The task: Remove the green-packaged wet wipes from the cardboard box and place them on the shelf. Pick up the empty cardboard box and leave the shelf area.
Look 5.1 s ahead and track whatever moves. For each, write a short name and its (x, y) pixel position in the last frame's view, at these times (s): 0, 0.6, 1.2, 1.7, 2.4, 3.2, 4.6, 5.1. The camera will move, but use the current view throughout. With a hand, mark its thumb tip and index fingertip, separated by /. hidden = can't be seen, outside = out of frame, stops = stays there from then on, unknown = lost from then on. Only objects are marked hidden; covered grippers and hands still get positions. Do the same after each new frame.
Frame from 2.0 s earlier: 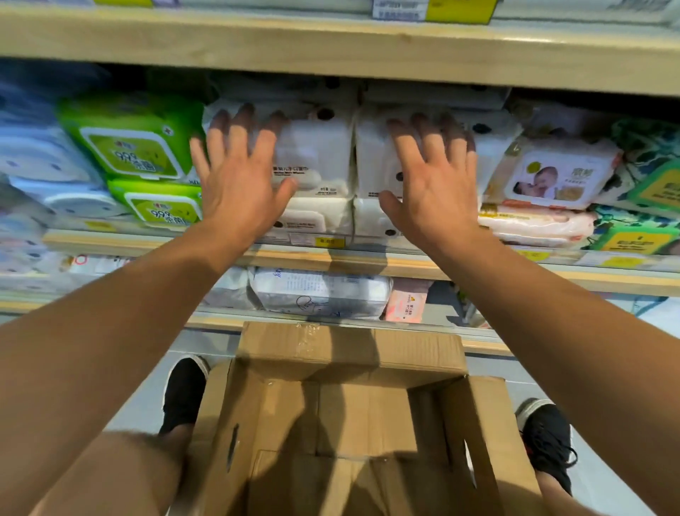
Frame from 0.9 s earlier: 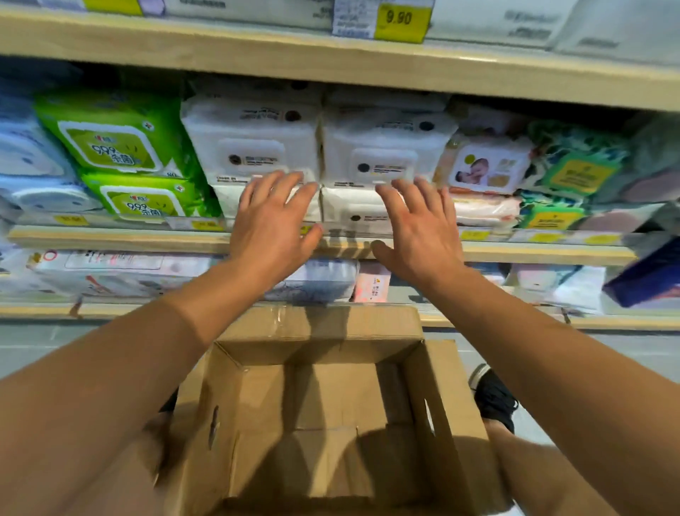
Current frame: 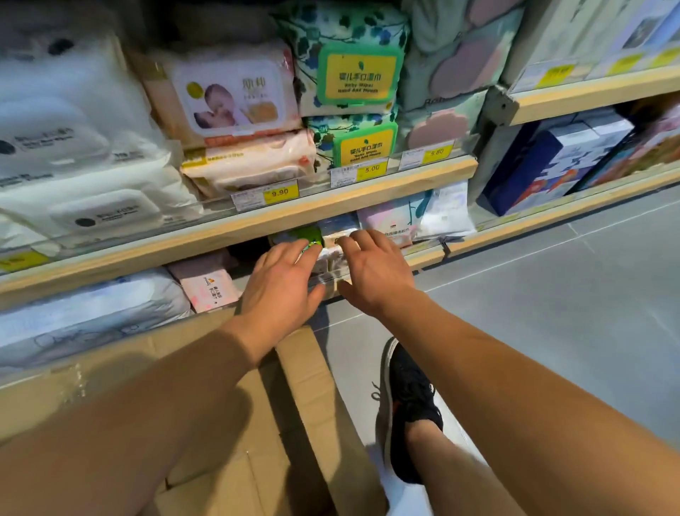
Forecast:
open cardboard box: (197, 452) (197, 452) (197, 452) (197, 452) (197, 452) (197, 452) (197, 452) (210, 460)
small green-topped wipes pack: (310, 240) (306, 251) (310, 258) (303, 249) (310, 252) (298, 246) (295, 257) (295, 257)
left hand: (322, 282)/(316, 242) (301, 284)/(298, 241) (308, 280)/(301, 238) (308, 291)/(309, 249) (306, 260)/(305, 235) (315, 297)/(311, 248) outside outside
right hand: (336, 279)/(340, 235) (328, 285)/(318, 246) (348, 298)/(344, 249) (333, 289)/(341, 242) (331, 278)/(342, 235) (333, 291)/(333, 234) (237, 486)/(266, 416) (272, 513)/(307, 430)

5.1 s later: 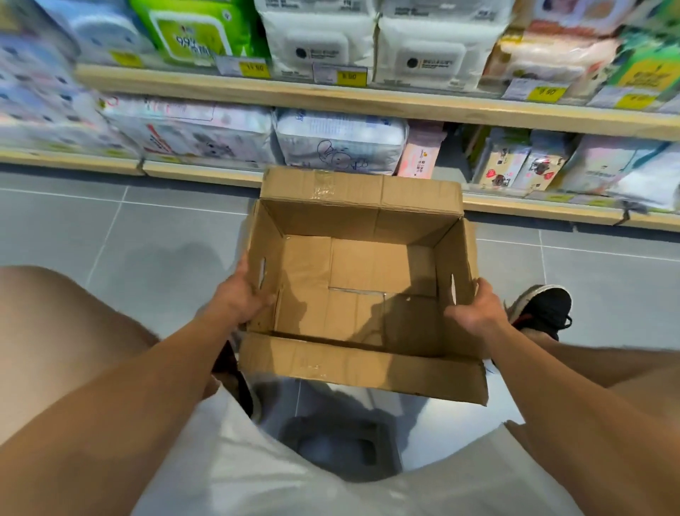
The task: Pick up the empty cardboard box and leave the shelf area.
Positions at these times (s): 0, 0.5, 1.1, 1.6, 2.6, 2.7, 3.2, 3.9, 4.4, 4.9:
open cardboard box: (361, 285) (355, 288) (265, 266) outside hidden hidden hidden hidden hidden hidden
left hand: (277, 296)/(250, 248) (255, 287)/(241, 234) (36, 281)/outside unknown
right hand: (441, 313)/(475, 281) (447, 293)/(464, 250) (400, 186)/(384, 124) outside unknown

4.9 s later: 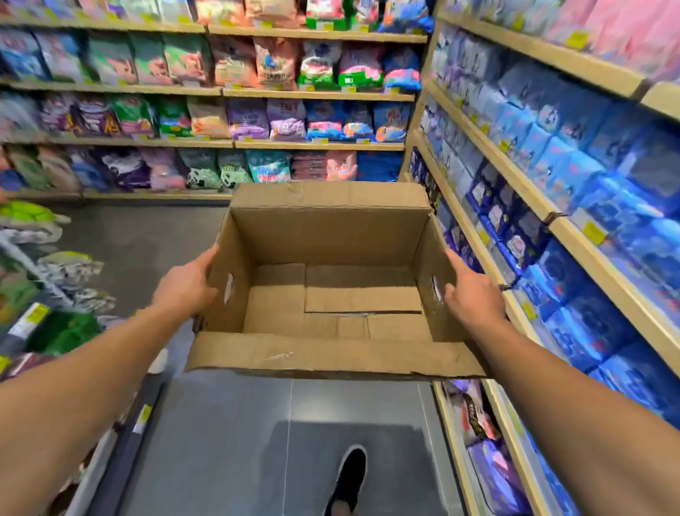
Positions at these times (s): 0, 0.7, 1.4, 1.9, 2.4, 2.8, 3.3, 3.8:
open cardboard box: (334, 283) (345, 177) (346, 138) (352, 130) (349, 155) (354, 187) (355, 205) (355, 199)
left hand: (217, 288)/(219, 240) (271, 177)/(272, 151) (294, 138)/(293, 120) (309, 133)/(308, 118) (314, 157)/(312, 148) (320, 189)/(320, 181) (326, 207)/(325, 198) (334, 196)/(330, 193)
right hand: (451, 283)/(453, 244) (417, 170)/(420, 146) (396, 134)/(399, 117) (394, 124)/(395, 112) (385, 153)/(385, 143) (385, 186)/(385, 180) (384, 206)/(384, 200) (372, 201)/(378, 196)

